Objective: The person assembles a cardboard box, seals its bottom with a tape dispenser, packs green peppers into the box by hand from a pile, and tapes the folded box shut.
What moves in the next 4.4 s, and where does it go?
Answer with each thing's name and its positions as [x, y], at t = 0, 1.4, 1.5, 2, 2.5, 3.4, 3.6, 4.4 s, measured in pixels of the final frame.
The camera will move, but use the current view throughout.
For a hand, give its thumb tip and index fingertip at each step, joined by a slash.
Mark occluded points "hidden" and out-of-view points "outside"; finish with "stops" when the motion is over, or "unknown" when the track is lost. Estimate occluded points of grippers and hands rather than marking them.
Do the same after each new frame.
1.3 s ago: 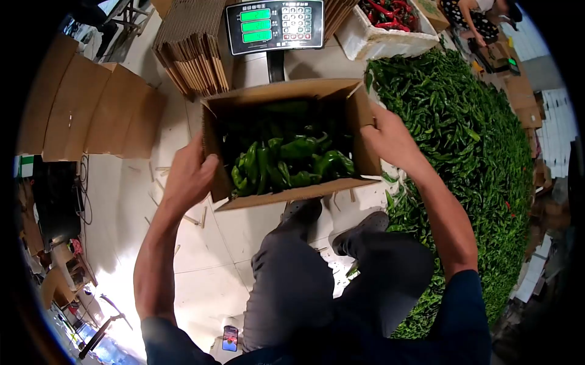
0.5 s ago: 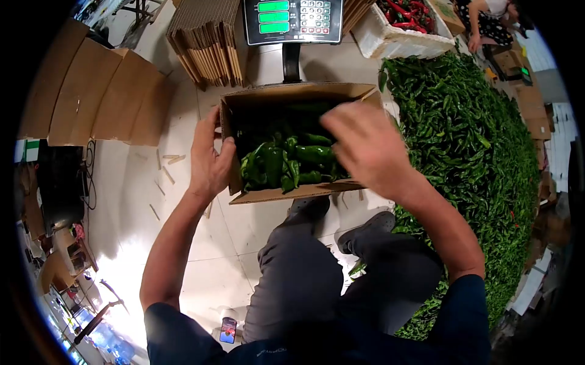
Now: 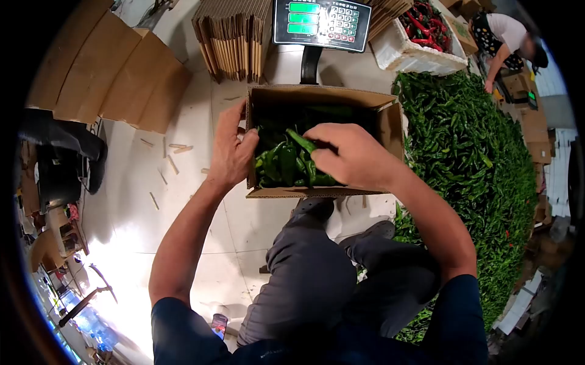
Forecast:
left hand: [250, 130]/[247, 99] [291, 161]/[301, 109] [299, 153]/[307, 103] [321, 171]/[332, 117] [333, 182]/[346, 136] [335, 189]/[352, 163] [335, 183]/[349, 159] [299, 149]/[329, 86]
right hand: [309, 163]/[306, 150] [386, 154]/[387, 140] [342, 164]/[341, 146] [321, 184]/[326, 175] [399, 132]/[400, 125] [357, 183]/[362, 149] [348, 189]/[363, 157] [351, 159]/[364, 144]

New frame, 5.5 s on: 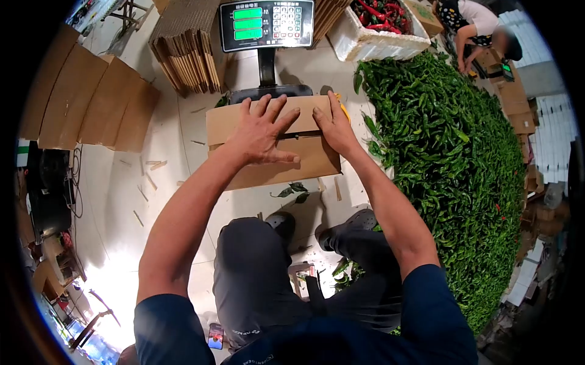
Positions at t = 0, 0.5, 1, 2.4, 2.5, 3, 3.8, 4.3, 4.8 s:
brown cardboard box: [274, 140] [271, 147] [271, 153] [277, 142] stops
yellow tape dispenser: [344, 109] [344, 109] [339, 117] [309, 127] [309, 128] [299, 129] [289, 130] [257, 137] [262, 137]
left hand: [296, 161]/[296, 110] [298, 153]/[299, 111] [300, 143]/[295, 108] [258, 123]/[276, 126] [261, 125]/[275, 127] [250, 125]/[256, 124] [165, 142]/[171, 146] [199, 154]/[203, 156] [199, 145]/[201, 138]
right hand: [316, 110]/[329, 93] [329, 108]/[331, 98] [341, 126]/[347, 123] [325, 148]/[326, 117] [324, 148]/[325, 117] [320, 144]/[318, 117] [310, 141]/[306, 112] [286, 136]/[279, 115] [291, 137]/[279, 114]

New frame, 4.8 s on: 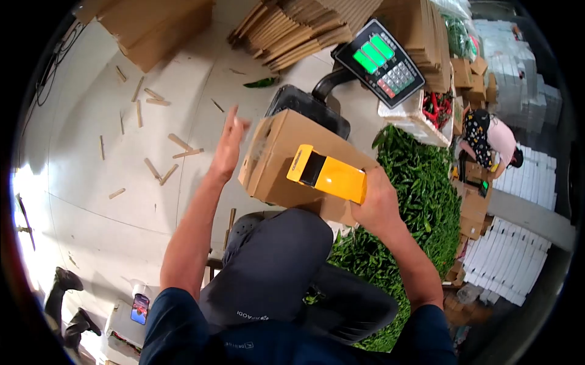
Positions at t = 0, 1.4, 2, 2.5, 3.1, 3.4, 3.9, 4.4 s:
brown cardboard box: [303, 165] [303, 171] [298, 166] [299, 167] [302, 163] [281, 156] [269, 152] [291, 143]
yellow tape dispenser: [329, 174] [379, 206] [357, 193] [351, 191] [358, 184] [388, 189] [352, 178] [365, 191]
left hand: [246, 129]/[244, 117] [328, 204]/[355, 164] [353, 210]/[369, 168] [372, 212]/[390, 183] [376, 194]/[389, 178] [309, 138]/[312, 108] [268, 125]/[276, 122] [332, 116]/[319, 92]
right hand: [356, 193]/[364, 172] [396, 216]/[400, 203] [354, 200]/[365, 188] [351, 195]/[358, 184] [343, 187]/[342, 177] [382, 195]/[384, 191] [355, 182]/[345, 169] [365, 202]/[362, 189]

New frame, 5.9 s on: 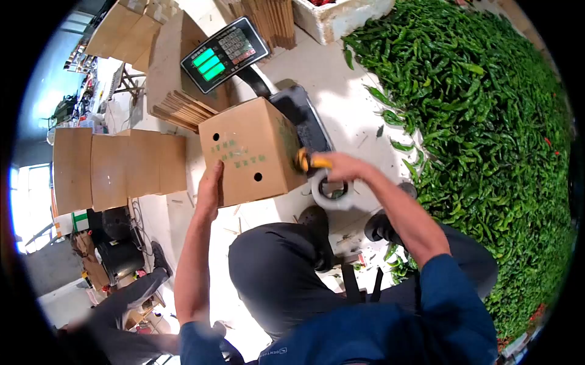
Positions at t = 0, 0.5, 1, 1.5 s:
yellow tape dispenser: [324, 175] [320, 142] [321, 199] [313, 128]
left hand: [217, 162]/[227, 161] [223, 191]/[228, 185] [218, 123]/[206, 112] [220, 155]/[225, 162]
right hand: [329, 179]/[310, 159] [326, 147]/[317, 125] [325, 197]/[320, 173] [317, 130]/[307, 118]

